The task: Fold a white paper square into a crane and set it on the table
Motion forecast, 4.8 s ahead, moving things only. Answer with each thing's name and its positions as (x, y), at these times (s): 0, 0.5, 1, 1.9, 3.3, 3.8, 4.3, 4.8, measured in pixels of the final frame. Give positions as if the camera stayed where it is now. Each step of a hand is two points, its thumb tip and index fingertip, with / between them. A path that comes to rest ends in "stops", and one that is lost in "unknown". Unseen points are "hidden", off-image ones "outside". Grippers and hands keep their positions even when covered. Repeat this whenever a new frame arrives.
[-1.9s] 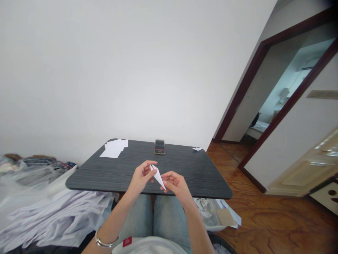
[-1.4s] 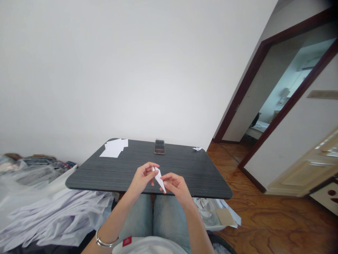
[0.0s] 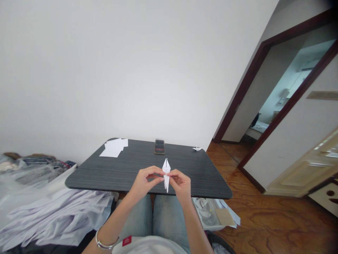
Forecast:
white folded paper crane: (166, 174) (164, 174) (164, 176) (163, 173) (163, 175) (163, 176) (162, 171) (160, 170)
left hand: (164, 179)/(166, 176) (163, 177)/(164, 178) (161, 176)/(164, 177) (163, 173)/(161, 176) (163, 172)/(163, 169) (164, 173)/(162, 174) (162, 169)/(160, 171) (161, 169)/(159, 166)

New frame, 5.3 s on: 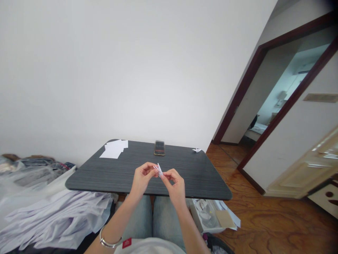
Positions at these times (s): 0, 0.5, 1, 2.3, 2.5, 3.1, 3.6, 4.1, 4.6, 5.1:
white folded paper crane: (160, 171) (160, 179) (161, 182) (164, 177) (164, 175) (165, 171) (165, 170) (164, 170) (166, 174) (167, 177)
left hand: (160, 170)/(158, 168) (160, 169)/(158, 164) (163, 172)/(162, 167) (162, 181)/(163, 179) (162, 181)/(163, 180) (164, 178)/(164, 180) (165, 175)/(163, 178) (165, 174)/(161, 176) (166, 176)/(164, 175) (168, 179)/(167, 180)
right hand: (163, 175)/(161, 177) (165, 176)/(163, 174) (163, 183)/(160, 184) (167, 179)/(164, 181) (167, 179)/(164, 182) (167, 178)/(166, 181) (166, 177)/(166, 180) (166, 176)/(169, 175) (169, 173)/(167, 172) (168, 174)/(166, 176)

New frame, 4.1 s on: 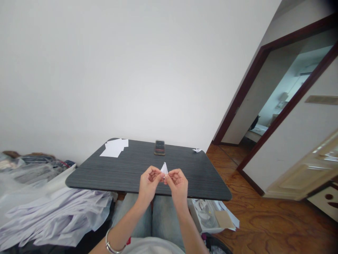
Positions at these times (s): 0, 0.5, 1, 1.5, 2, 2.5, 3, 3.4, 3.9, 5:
white folded paper crane: (164, 169) (166, 173) (167, 176) (168, 177) (167, 180) (167, 178) (167, 178) (167, 180) (167, 179) (165, 173)
left hand: (165, 174)/(161, 175) (166, 175)/(164, 174) (169, 178)/(167, 179) (168, 179)/(168, 181) (169, 178)/(166, 185) (169, 178)/(167, 184) (169, 178)/(167, 184) (169, 178)/(167, 185) (169, 179)/(168, 184) (164, 173)/(164, 175)
right hand: (166, 175)/(169, 175) (169, 172)/(167, 171) (168, 173)/(166, 176) (168, 173)/(168, 178) (169, 173)/(166, 176) (170, 172)/(167, 176) (173, 171)/(168, 176) (171, 173)/(168, 177) (172, 171)/(169, 178) (165, 177)/(165, 179)

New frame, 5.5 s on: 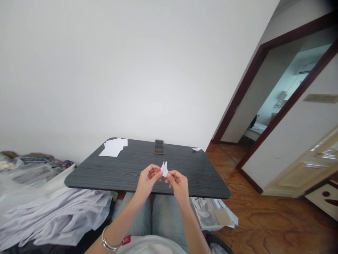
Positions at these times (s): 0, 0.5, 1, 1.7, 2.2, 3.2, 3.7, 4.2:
white folded paper crane: (164, 170) (164, 169) (165, 170) (165, 171) (164, 172) (165, 179) stops
left hand: (164, 173)/(161, 172) (163, 172)/(160, 172) (165, 176)/(165, 172) (162, 175)/(164, 174) (164, 176)/(167, 171) (162, 181)/(163, 178) (162, 179)/(161, 179) (161, 180)/(161, 182)
right hand: (167, 174)/(166, 175) (166, 174)/(165, 174) (167, 176)/(164, 175) (167, 176)/(164, 178) (168, 176)/(165, 176) (170, 179)/(166, 180) (169, 180)/(165, 180) (168, 181)/(165, 183)

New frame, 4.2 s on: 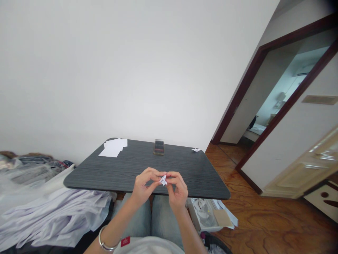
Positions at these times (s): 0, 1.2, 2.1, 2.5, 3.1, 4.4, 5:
white folded paper crane: (164, 180) (164, 181) (162, 173) (161, 173) (161, 176) (162, 180) (163, 181)
left hand: (161, 181)/(161, 183) (163, 185)/(160, 184) (163, 175)/(159, 177) (164, 177)/(161, 176) (164, 180)/(165, 179) (166, 185)/(167, 184) (167, 187)/(166, 187)
right hand: (168, 182)/(165, 184) (167, 183)/(165, 187) (166, 179)/(168, 175) (166, 179)/(164, 178) (167, 177)/(164, 176) (166, 178)/(163, 178) (166, 179)/(166, 182)

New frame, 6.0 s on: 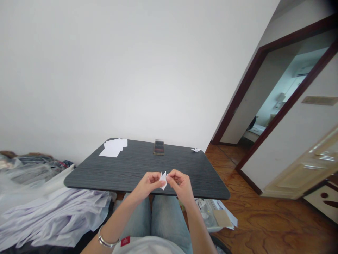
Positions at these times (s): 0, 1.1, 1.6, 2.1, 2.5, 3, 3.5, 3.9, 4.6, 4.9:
right hand: (167, 177)/(167, 181) (170, 172)/(169, 179) (168, 174)/(167, 178) (171, 172)/(168, 176) (169, 177)/(166, 174) (170, 174)/(168, 175) (168, 178)/(167, 176) (169, 179)/(168, 179) (170, 182)/(169, 181) (169, 182)/(170, 182)

